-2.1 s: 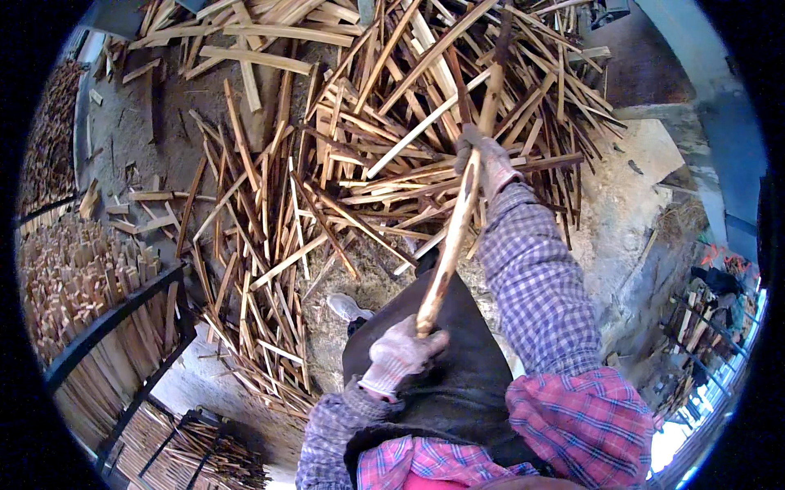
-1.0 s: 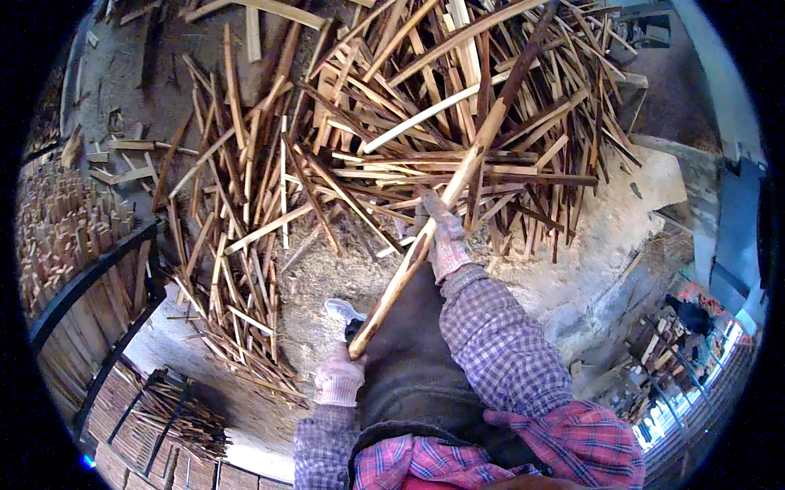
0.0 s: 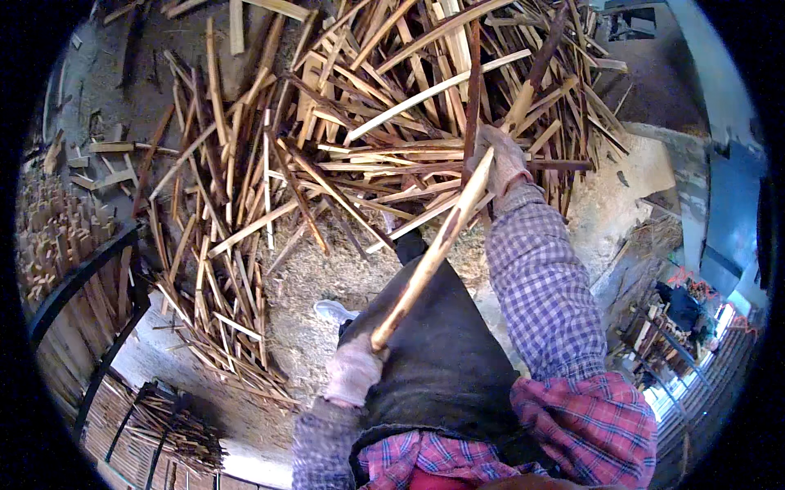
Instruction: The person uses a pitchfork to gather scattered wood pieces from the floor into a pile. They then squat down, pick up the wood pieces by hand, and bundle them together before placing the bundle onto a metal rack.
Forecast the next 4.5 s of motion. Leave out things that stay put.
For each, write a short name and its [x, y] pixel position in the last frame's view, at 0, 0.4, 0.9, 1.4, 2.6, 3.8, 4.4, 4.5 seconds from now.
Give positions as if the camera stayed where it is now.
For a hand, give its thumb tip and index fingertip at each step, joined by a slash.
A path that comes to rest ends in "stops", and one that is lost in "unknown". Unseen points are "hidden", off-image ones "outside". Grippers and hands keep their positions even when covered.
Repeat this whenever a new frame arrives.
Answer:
pitchfork with long wooden handle: [503, 132] [534, 214] [542, 124] [523, 257] [514, 204] [471, 238] [409, 201] [409, 200]
heap of thin wood strips: [448, 104] [433, 160] [492, 95] [434, 208] [426, 153] [410, 136] stops
left hand: [386, 350]/[367, 346] [398, 423]/[377, 412] [400, 390]/[372, 376] [371, 437]/[347, 418] [379, 429]/[349, 417] [302, 399]/[294, 391] [328, 456]/[314, 448] [330, 454]/[316, 447]
right hand: [490, 128]/[482, 137] [512, 196]/[507, 197] [509, 130]/[504, 141] [496, 224]/[489, 233] [516, 156]/[511, 164] [426, 268]/[431, 273] [382, 207]/[389, 215] [382, 208]/[388, 216]

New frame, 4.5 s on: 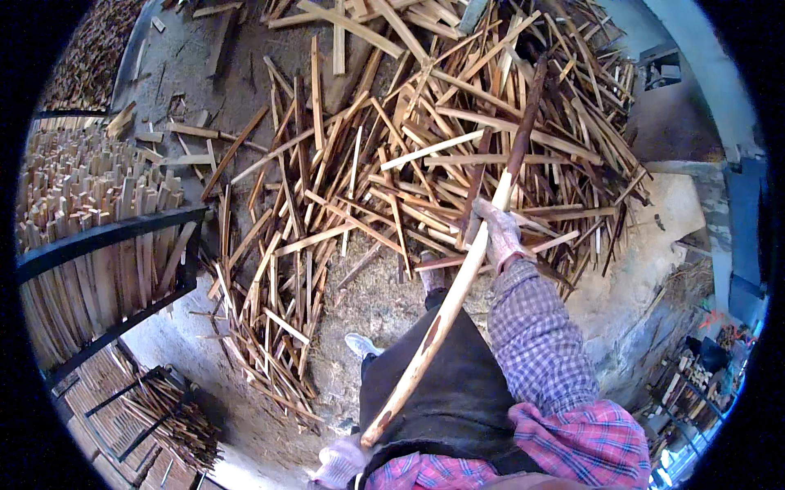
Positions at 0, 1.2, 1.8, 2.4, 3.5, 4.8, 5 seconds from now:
pitchfork with long wooden handle: [502, 194] [469, 228] [490, 255] [432, 249] [443, 291] [371, 352] [346, 376]
heap of thin wood strips: [503, 147] [495, 185] [503, 231] [425, 239] [400, 230] [338, 293] [301, 315]
left hand: [383, 444]/[365, 439] [380, 403]/[354, 384] [462, 339]/[443, 323] [399, 344]/[375, 318] [402, 399]/[391, 388] [341, 446]/[328, 436] [322, 449]/[313, 442]
right hand: [479, 202]/[480, 211] [443, 236]/[442, 249] [466, 260]/[464, 264] [421, 233]/[419, 244] [454, 249]/[458, 256] [389, 310]/[390, 311] [376, 330]/[380, 328]

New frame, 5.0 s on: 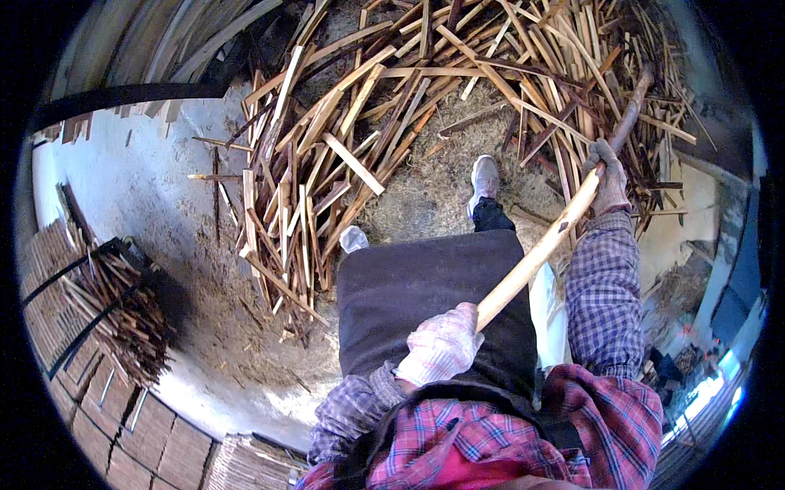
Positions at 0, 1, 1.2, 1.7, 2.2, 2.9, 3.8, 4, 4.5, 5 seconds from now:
pitchfork with long wooden handle: [592, 181] [479, 185] [476, 186] [474, 194] [547, 145] [686, 157] [636, 237] [647, 223] [623, 249] [442, 345]
heap of thin wood strips: [570, 80] [598, 125] [596, 115] [593, 109] [596, 97] [630, 99] [633, 138] [618, 139] [614, 146] [575, 178]
left hand: [479, 335]/[462, 323] [312, 384]/[285, 369] [310, 380]/[290, 365] [287, 370]/[270, 366] [355, 318]/[329, 316] [655, 222]/[647, 235] [488, 366]/[455, 346] [529, 324]/[498, 303] [429, 381]/[401, 352] [205, 377]/[201, 359]
right hand: [601, 146]/[598, 148] [473, 186]/[468, 194] [475, 184]/[469, 187] [461, 196]/[454, 202] [601, 117]/[590, 119] [646, 167]/[642, 170] [575, 234]/[570, 237] [624, 208]/[615, 211] [601, 237]/[593, 240] [386, 354]/[395, 352]

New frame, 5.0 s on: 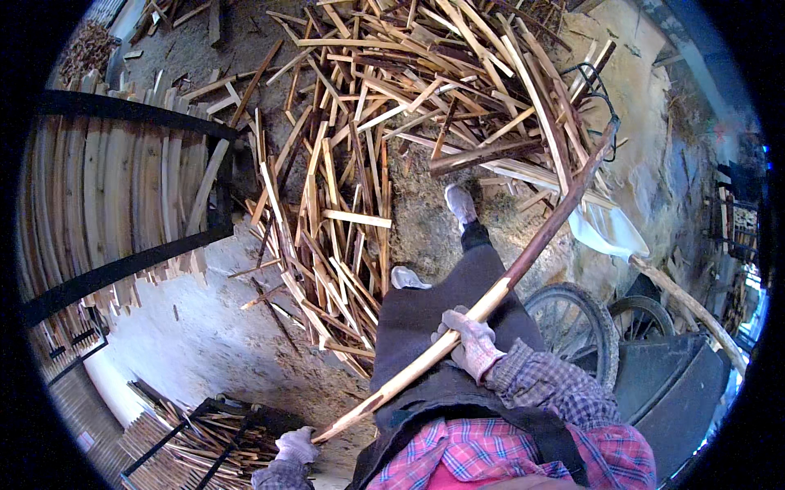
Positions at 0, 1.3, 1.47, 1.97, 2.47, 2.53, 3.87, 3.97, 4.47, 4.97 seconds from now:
pitchfork with long wooden handle: [500, 289] [528, 40] [518, 67] [493, 230] [504, 188] [511, 164] outside outside outside [514, 32]
heap of thin wood strips: [485, 92] [482, 38] [479, 36] [453, 99] [451, 60] [453, 58] [463, 25] [463, 25] [461, 43] [459, 58]
left hand: [321, 445]/[313, 432] [531, 201]/[490, 209] [486, 286]/[441, 283] [381, 463]/[359, 445] [398, 420]/[376, 421] [407, 406]/[383, 408] [489, 94]/[480, 87] [485, 100]/[476, 91] [522, 149]/[501, 146] [479, 208]/[459, 206]
right hand: [448, 317]/[457, 313] [507, 73]/[508, 83] [492, 95]/[495, 105] [440, 281]/[442, 290] [452, 263]/[456, 260] [463, 232]/[468, 233] [543, 1]/[546, 11] [544, 11]/[549, 23] [513, 86]/[528, 98] [481, 113]/[482, 123]

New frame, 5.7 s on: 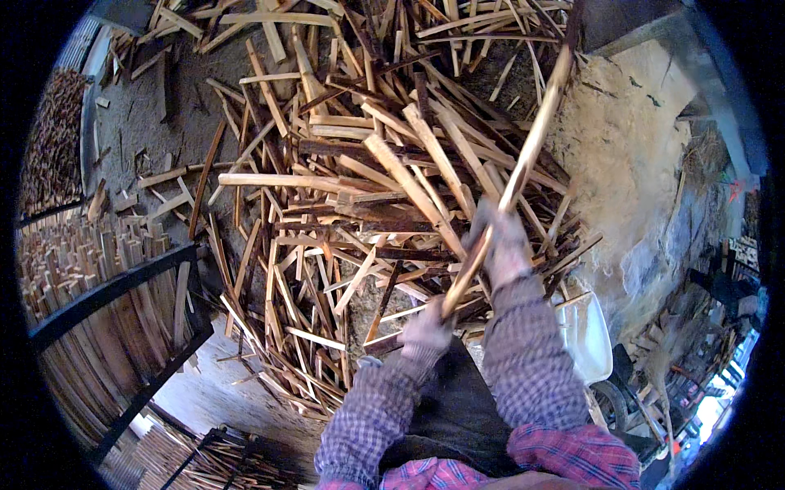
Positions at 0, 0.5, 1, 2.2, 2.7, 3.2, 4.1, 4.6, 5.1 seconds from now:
pitchfork with long wooden handle: [552, 92] [535, 64] [544, 91] [532, 328] [530, 181] [459, 341] [416, 348] [414, 394] [370, 434]
heap of thin wood strips: [399, 184] [399, 184] [419, 177] [415, 270] [415, 203] [378, 265] [335, 271] [330, 304] [294, 368]
left hand: [457, 315]/[441, 300] [499, 226]/[480, 222] [497, 335]/[475, 337] [438, 460]/[441, 461] [431, 410]/[419, 406] [392, 463]/[390, 454] [344, 473]/[335, 470] [356, 488]/[355, 481] outside
right hand: [483, 205]/[483, 216] [488, 150]/[501, 151] [487, 259]/[516, 248] [441, 378]/[454, 372] [440, 327]/[446, 316] [424, 349]/[425, 349] [455, 267]/[453, 269] [475, 289]/[485, 273] [412, 379]/[417, 377]

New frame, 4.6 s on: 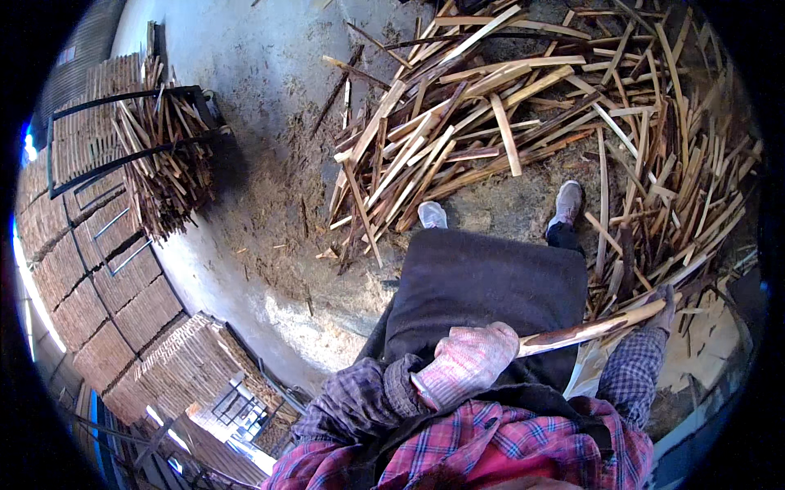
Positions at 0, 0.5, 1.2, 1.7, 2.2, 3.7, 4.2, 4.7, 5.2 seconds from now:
pitchfork with long wooden handle: [650, 310] [628, 310] [656, 291] [460, 320] [347, 303] [328, 273] [440, 283] [628, 359] [558, 366]
heap of thin wood strips: [669, 184] [676, 193] [682, 218] [631, 319] [479, 110] [404, 347] [584, 335] [643, 289] [595, 336]
left hand: [485, 355]/[483, 340] [386, 320]/[384, 310] [480, 318]/[470, 290] [221, 257]/[224, 240] [248, 210]/[253, 202] [209, 260]/[207, 246] [246, 268]/[244, 255] [472, 358]/[478, 351] [401, 344]/[393, 332]
right hand: [677, 291]/[670, 288] [640, 294]/[634, 295] [655, 276]/[649, 279] [437, 318]/[426, 316] [465, 305]/[463, 310] [285, 262]/[287, 261] [341, 312]/[344, 305] [572, 322]/[570, 319] [477, 340]/[468, 339]

